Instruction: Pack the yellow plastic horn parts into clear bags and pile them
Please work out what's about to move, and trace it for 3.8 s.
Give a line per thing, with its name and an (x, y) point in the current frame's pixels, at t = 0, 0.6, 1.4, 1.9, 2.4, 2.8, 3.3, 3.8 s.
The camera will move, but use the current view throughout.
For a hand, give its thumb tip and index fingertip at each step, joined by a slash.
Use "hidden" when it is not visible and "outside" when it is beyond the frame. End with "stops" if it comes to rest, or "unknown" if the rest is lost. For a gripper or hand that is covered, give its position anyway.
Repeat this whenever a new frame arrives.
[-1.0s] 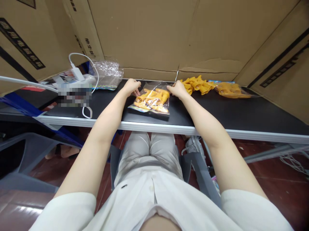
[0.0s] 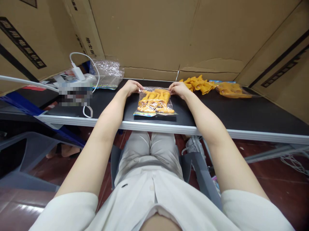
clear bag of yellow horn parts: (155, 102) (151, 101) (207, 56) (223, 73) (235, 84) stops
clear bag with colorful header: (107, 73) (107, 73) (107, 73) (107, 73) (107, 73) (107, 73) (108, 73) (113, 74)
left hand: (142, 91)/(142, 88) (142, 87)/(145, 88) (141, 78)/(142, 75) (143, 84)/(145, 81) (128, 90)/(121, 84) (126, 89)/(121, 87) (126, 89)/(120, 87) (123, 89)/(122, 85)
right hand: (170, 93)/(169, 89) (158, 94)/(166, 91) (221, 61)/(216, 60) unknown

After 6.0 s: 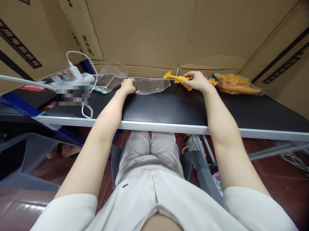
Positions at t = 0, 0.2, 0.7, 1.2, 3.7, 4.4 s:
clear bag with colorful header: (151, 85) (150, 87) (152, 87) (153, 89) (151, 88) (155, 91)
yellow plastic horn part: (175, 77) (174, 88) (168, 90) (155, 92) (142, 91) (149, 95)
yellow plastic horn part: hidden hidden hidden hidden (180, 78) (157, 88)
left hand: (133, 91)/(136, 84) (132, 92)/(137, 89) (135, 90)/(138, 88) (139, 82)/(142, 83) (138, 89)/(142, 89) (144, 89)/(148, 89)
right hand: (177, 83)/(181, 79) (177, 91)/(178, 87) (173, 94)/(172, 90) (160, 97)/(161, 92) (182, 79)/(183, 78) (162, 94)/(163, 91)

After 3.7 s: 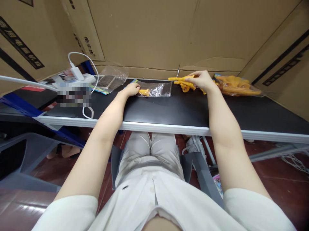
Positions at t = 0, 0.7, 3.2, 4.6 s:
yellow plastic horn part: (143, 92) (149, 95) (145, 94) (146, 95)
yellow plastic horn part: (181, 79) (158, 89) (147, 86) (149, 88)
yellow plastic horn part: hidden hidden (188, 73) (169, 93)
left hand: (139, 90)/(143, 90) (145, 90)/(149, 90) (139, 89)/(141, 87) (143, 91)/(147, 86)
right hand: (183, 81)/(183, 79) (163, 95)/(163, 93) (178, 66)/(181, 68) (173, 97)/(173, 96)

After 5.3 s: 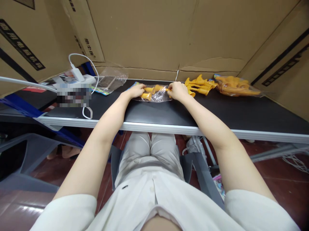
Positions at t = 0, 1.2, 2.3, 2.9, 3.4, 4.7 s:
yellow plastic horn part: (190, 91) (190, 91) (190, 91) (187, 90) (175, 93) (163, 87)
left hand: (143, 92)/(146, 87) (142, 86)/(143, 80) (147, 89)/(149, 83) (145, 89)/(146, 84) unknown
right hand: (168, 92)/(167, 90) (158, 95)/(158, 91) (157, 96)/(159, 96) (185, 85)/(186, 83) (177, 92)/(173, 90) (167, 90)/(166, 89)

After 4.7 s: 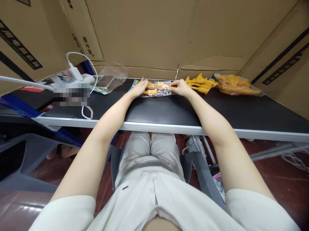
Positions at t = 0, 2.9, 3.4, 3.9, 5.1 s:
yellow plastic horn part: hidden (169, 88) (162, 89) hidden hidden

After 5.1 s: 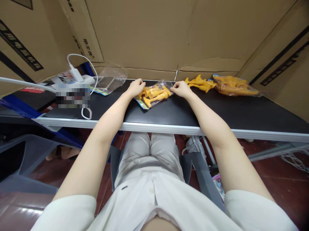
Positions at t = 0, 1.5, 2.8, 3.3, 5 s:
clear bag with colorful header: (154, 95) (155, 102) (153, 102) (202, 61) hidden
left hand: (144, 84)/(145, 85) (145, 90)/(144, 87) (147, 81)/(148, 84) (141, 77)/(145, 72) (133, 90)/(126, 87)

